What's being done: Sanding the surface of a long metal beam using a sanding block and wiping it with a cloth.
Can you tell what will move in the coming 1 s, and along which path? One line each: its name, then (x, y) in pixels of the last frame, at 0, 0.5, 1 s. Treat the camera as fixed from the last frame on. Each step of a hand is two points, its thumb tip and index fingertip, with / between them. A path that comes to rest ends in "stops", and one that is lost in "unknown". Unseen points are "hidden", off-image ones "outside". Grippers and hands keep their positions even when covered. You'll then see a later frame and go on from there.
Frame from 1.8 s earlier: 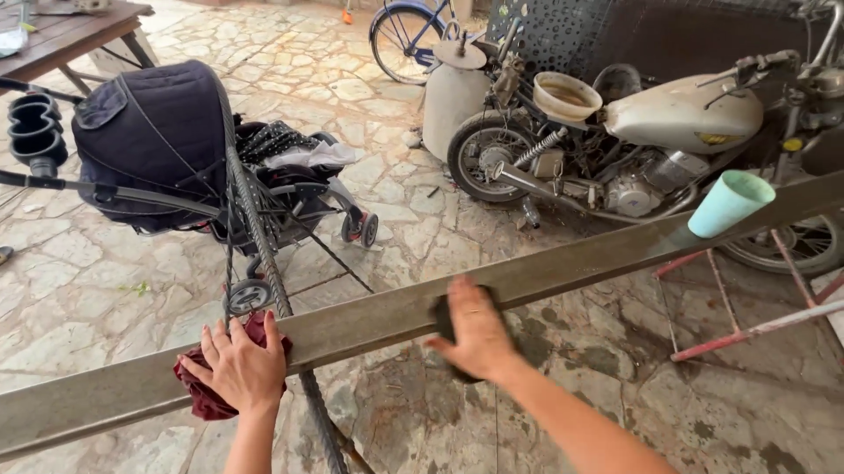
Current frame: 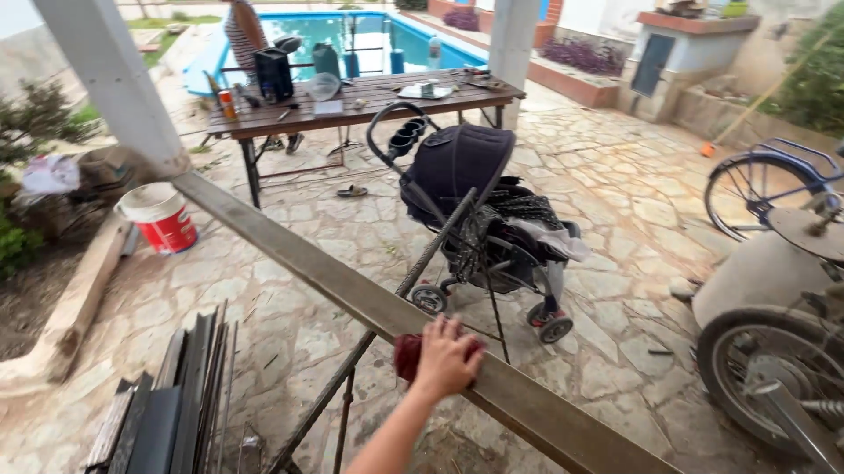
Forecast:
maroon cloth: (425, 357) (545, 429) (564, 440)
left hand: (482, 353)/(475, 338) (631, 473)/(615, 423) (649, 470)/(622, 426)

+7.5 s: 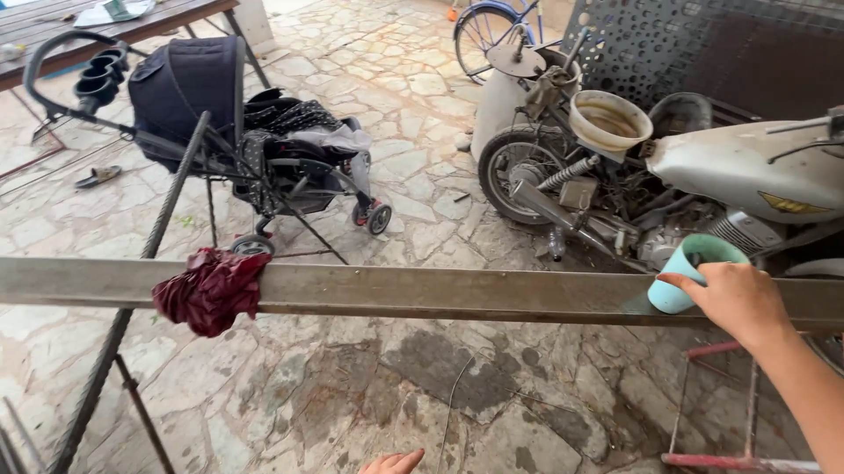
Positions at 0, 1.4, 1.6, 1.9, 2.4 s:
maroon cloth: (211, 290) (211, 290) (211, 290) (211, 290) (240, 282)
black sandpaper sheet: hidden (474, 297) (477, 290) (383, 284) (361, 266)
light teal plastic cup: (694, 273) (661, 267) (661, 267) hidden hidden
left hand: outside/(428, 448) outside/(355, 431) (315, 452)/(295, 407) (248, 312)/(212, 276) (242, 254)/(228, 240)
right hand: (663, 282)/(718, 303) (475, 321)/(482, 285) (448, 302)/(458, 258) (355, 301)/(368, 256) (331, 287)/(354, 246)

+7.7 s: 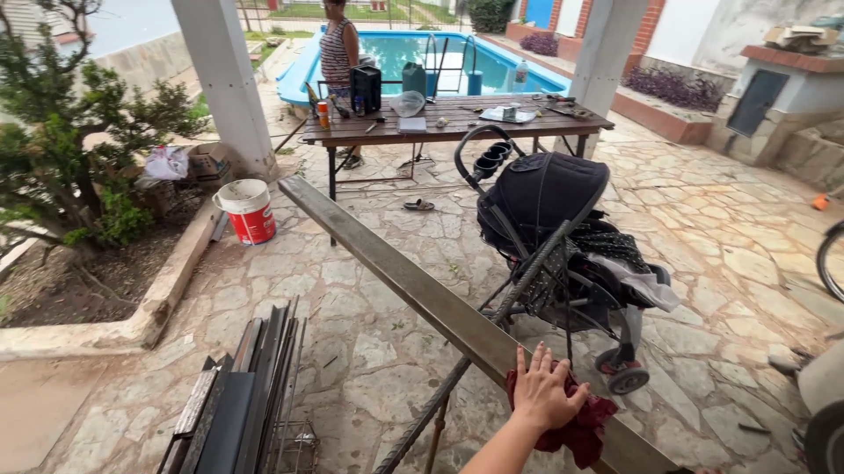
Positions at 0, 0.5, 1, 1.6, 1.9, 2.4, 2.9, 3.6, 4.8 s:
black sandpaper sheet: hidden (663, 436) (651, 429) outside outside (660, 469) (656, 469) outside outside

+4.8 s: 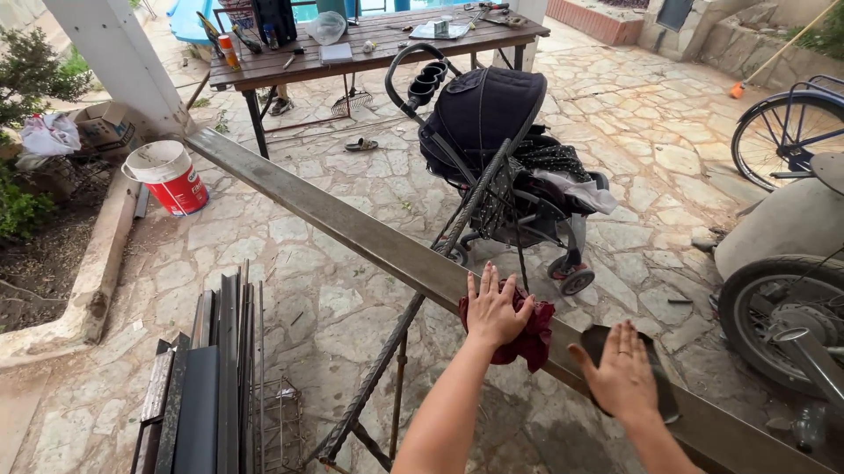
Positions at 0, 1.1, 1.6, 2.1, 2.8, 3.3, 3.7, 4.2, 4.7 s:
black sandpaper sheet: (630, 371) (662, 397) (668, 421) (727, 420) (728, 404) (710, 401) (694, 398) (673, 395) (692, 447)
left hand: (535, 298)/(515, 274) (543, 307)/(530, 272) (563, 312)/(543, 292) (559, 308)/(543, 297) (556, 308)/(539, 299) (552, 311)/(536, 301) (555, 312)/(538, 306) (562, 320)/(545, 296) (554, 315)/(535, 282)
right hand: (571, 351)/(618, 326) (597, 372)/(643, 342) (606, 415)/(639, 360) (651, 413)/(685, 367) (661, 411)/(714, 376) unknown

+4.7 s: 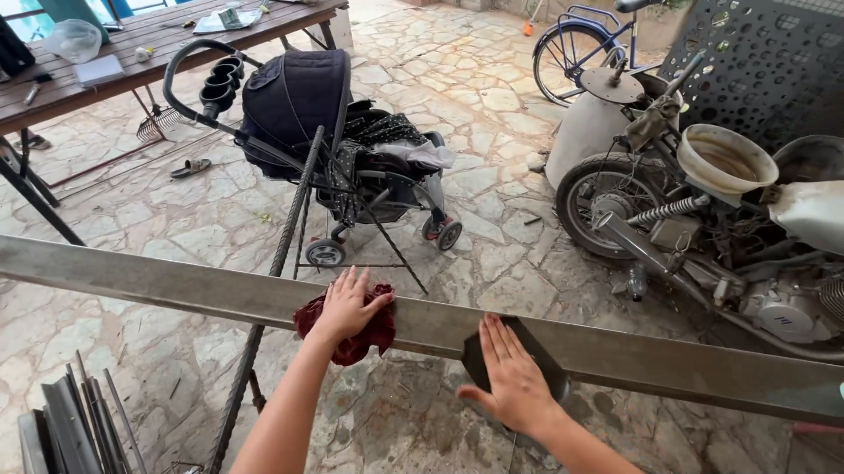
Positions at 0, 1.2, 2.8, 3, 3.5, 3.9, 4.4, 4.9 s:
maroon cloth: (347, 323) (453, 331) (338, 318) (346, 324) (352, 326) (349, 326) stops
black sandpaper sheet: (514, 365) (765, 386) (534, 309) (467, 307) (449, 318) (457, 328) (537, 324) (515, 342)
left hand: (389, 294)/(368, 267) (497, 316)/(464, 286) (353, 285)/(312, 277) (359, 288)/(333, 264) (362, 286)/(349, 269) (359, 286)/(348, 274) stops
right hand: (466, 378)/(495, 318) (701, 370)/(738, 331) (480, 334)/(508, 289) (429, 328)/(453, 282) (428, 336)/(432, 297) (413, 351)/(424, 299) (467, 315)/(516, 285) (464, 344)/(503, 299)

